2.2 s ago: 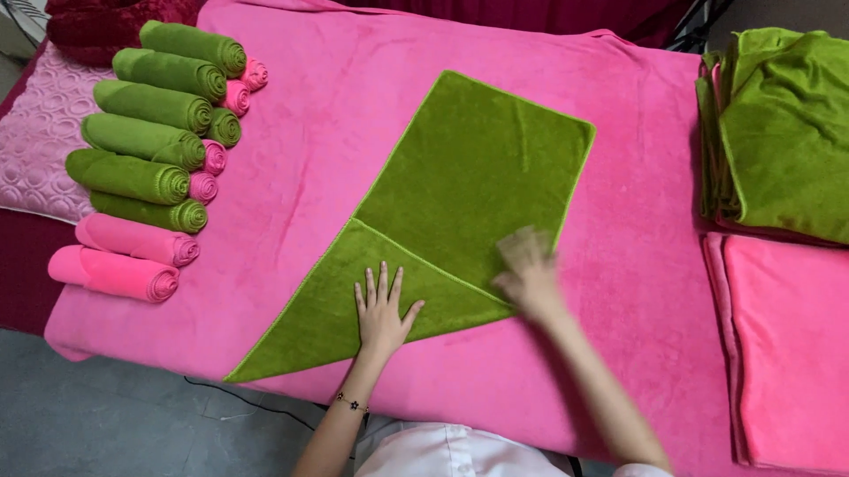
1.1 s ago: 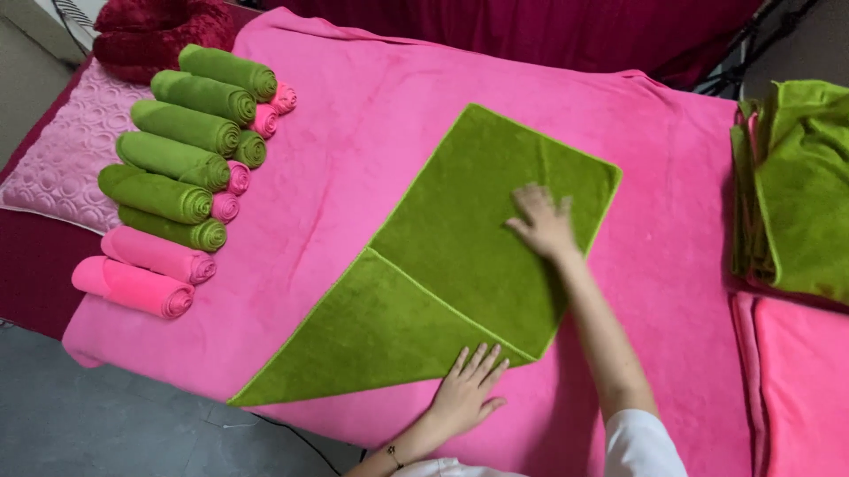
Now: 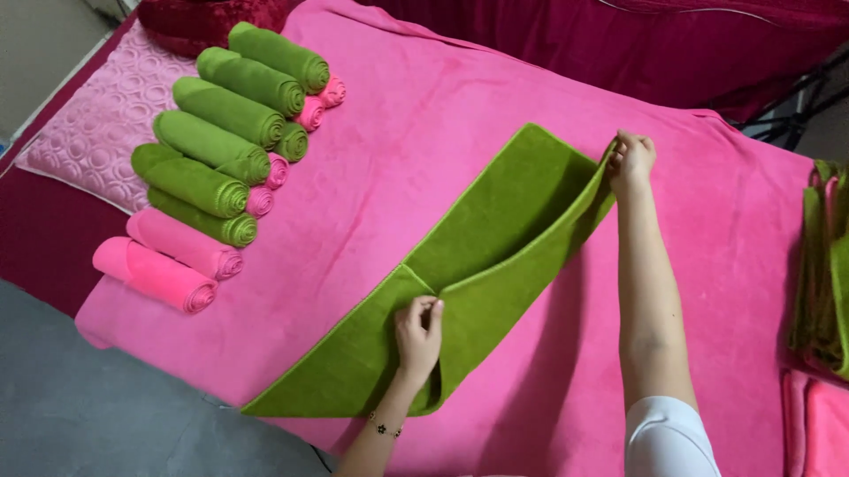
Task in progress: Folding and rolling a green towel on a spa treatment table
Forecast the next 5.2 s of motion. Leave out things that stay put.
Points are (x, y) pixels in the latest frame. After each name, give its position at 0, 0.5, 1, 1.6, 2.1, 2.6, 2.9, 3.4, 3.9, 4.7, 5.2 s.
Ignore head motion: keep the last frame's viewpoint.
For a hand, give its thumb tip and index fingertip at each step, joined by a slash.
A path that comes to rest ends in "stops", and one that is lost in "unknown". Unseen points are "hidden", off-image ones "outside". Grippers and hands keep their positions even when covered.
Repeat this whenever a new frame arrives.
green towel: (471, 272) (456, 276) (455, 275) (457, 271) (463, 265) (453, 274) (450, 283) (450, 283) (447, 283) stops
left hand: (441, 303)/(436, 304) (400, 286)/(396, 292) (398, 287)/(394, 291) (403, 275)/(392, 284) (408, 272)/(395, 278) (403, 265)/(395, 271) (400, 267)/(393, 270) (434, 333)/(430, 305) (450, 399)/(442, 357) stops
right hand: (620, 128)/(629, 138) (546, 108)/(555, 114) (521, 120)/(528, 114) (546, 153)/(567, 135) (403, 335)/(410, 281) outside/(362, 445) (402, 403)/(402, 375) (421, 446)/(415, 445) (491, 279)/(496, 241) (490, 175)/(505, 148) (466, 246)/(478, 209)

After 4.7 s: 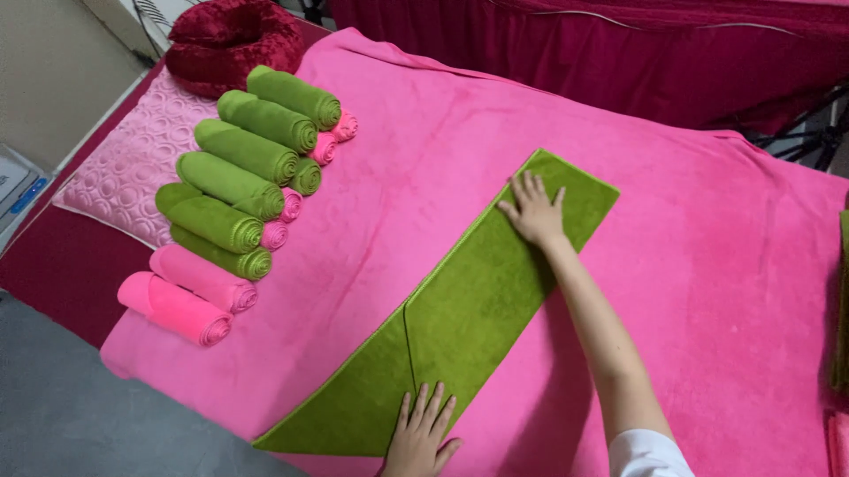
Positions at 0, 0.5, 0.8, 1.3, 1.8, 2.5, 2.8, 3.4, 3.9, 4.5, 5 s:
green towel: (459, 305) (455, 304) (457, 297) (458, 288) (454, 291) (437, 331) (476, 427) (529, 368) (522, 350) (537, 347) (520, 347)
left hand: (463, 440)/(455, 396) (461, 439)/(452, 395) (444, 443)/(437, 410) (436, 440)/(436, 422) (408, 407)/(406, 400) outside/(266, 467) outside/(275, 473) (426, 309)/(417, 306) (417, 290)/(406, 288) (347, 356)/(328, 359) (448, 349)/(421, 315)
right hand: (498, 201)/(514, 174) (474, 274)/(486, 236) (428, 390)/(422, 349) (473, 420)/(451, 387) (489, 341)/(461, 325) (586, 296)/(567, 282) (723, 439)/(717, 423) (723, 373)/(735, 368) (705, 347)/(721, 346) (679, 384)/(695, 368) (606, 377)/(623, 350)

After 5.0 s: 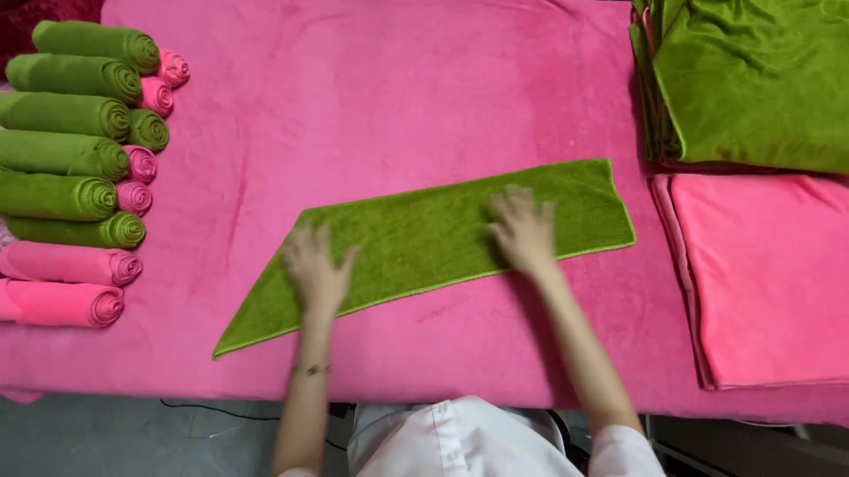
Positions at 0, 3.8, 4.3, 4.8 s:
left hand: (355, 248)/(320, 229) (378, 400)/(361, 389) (377, 457)/(364, 455) (394, 367)/(394, 377)

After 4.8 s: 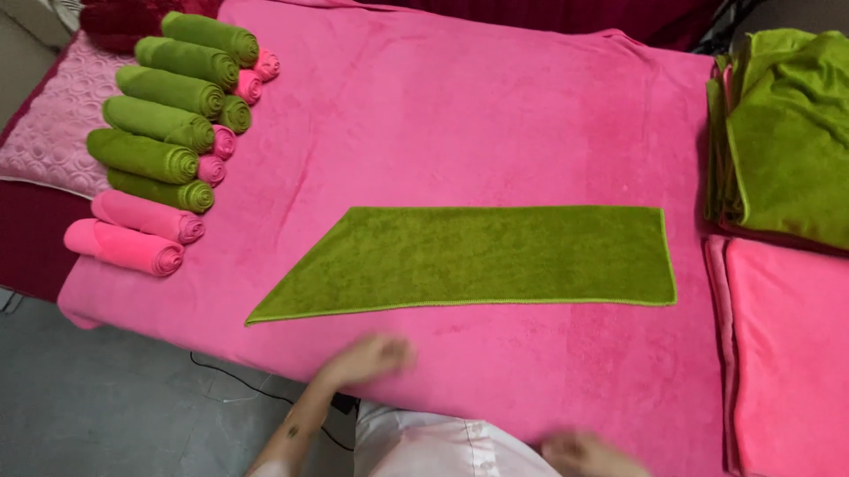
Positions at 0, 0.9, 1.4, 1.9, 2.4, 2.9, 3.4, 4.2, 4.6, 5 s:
green towel: (478, 257) (461, 256) (454, 258) (461, 259) (464, 253) (465, 258) (468, 256) (468, 256) (453, 254) (449, 255)
left hand: (412, 355)/(409, 366) (295, 271)/(267, 260) (368, 258)/(342, 236) (304, 283)/(277, 267) (308, 280)/(277, 264) (452, 240)/(430, 211) (339, 270)/(310, 250) (434, 231)/(415, 205) stops
right hand: (543, 454)/(531, 455) (630, 216)/(662, 204) (596, 267)/(620, 248) (623, 272)/(648, 258) (628, 268)/(654, 255) (546, 230)/(561, 206) (649, 234)/(675, 221) (498, 226)/(515, 202) (625, 215)/(655, 204) (632, 272)/(672, 265)

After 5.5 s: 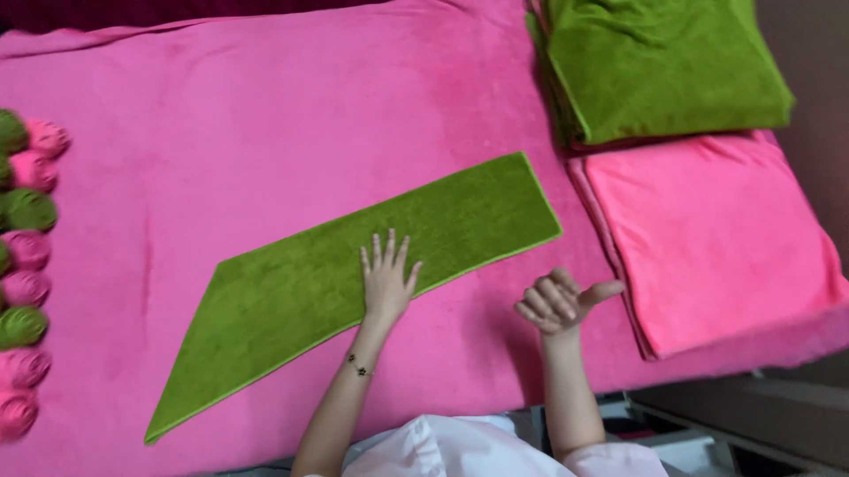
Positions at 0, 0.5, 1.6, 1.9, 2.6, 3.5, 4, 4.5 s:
green towel: (356, 268) (354, 264) (344, 267) (334, 282) (321, 286) (325, 285) (317, 290) (318, 292)
left hand: (423, 262)/(408, 239) (447, 231)/(439, 218) (488, 171)/(481, 153) (422, 196)/(420, 175) (437, 208)/(446, 185) (423, 224)/(424, 201) (458, 223)/(479, 199) (458, 203)/(470, 200)
right hand: (621, 288)/(579, 293) (535, 233)/(558, 227) (523, 242)/(530, 236) (465, 277)/(464, 263) (440, 234)/(443, 202) (387, 290)/(405, 245) (449, 247)/(452, 229) (479, 261)/(486, 249)

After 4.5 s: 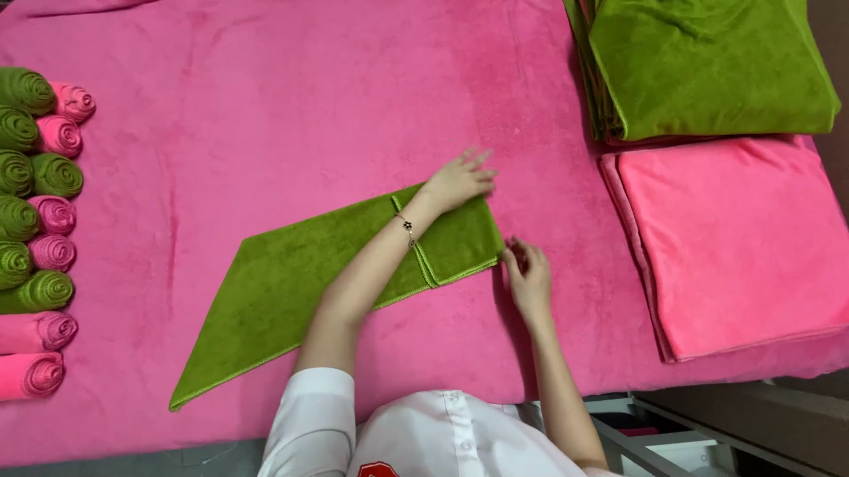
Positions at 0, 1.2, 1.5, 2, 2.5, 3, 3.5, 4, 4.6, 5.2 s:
green towel: (338, 270) (333, 272) (332, 271) (358, 259) (359, 259) (356, 255) (376, 253) (371, 260) (386, 255) (394, 256)
left hand: (483, 190)/(496, 187) (465, 181)/(466, 188) (464, 181)/(464, 181) (484, 181)/(484, 180) (450, 191)/(464, 189) (469, 174)/(470, 179) (478, 171)/(480, 171) (461, 194)/(464, 185) (483, 170)/(486, 169) (459, 208)/(475, 181)
right hand: (503, 250)/(510, 239) (473, 248)/(477, 237) (467, 247)/(477, 231) (503, 234)/(510, 225) (470, 252)/(478, 233) (471, 240)/(487, 223) (501, 224)/(508, 212) (474, 240)/(483, 223) (492, 223)/(498, 199) (466, 235)/(474, 208)

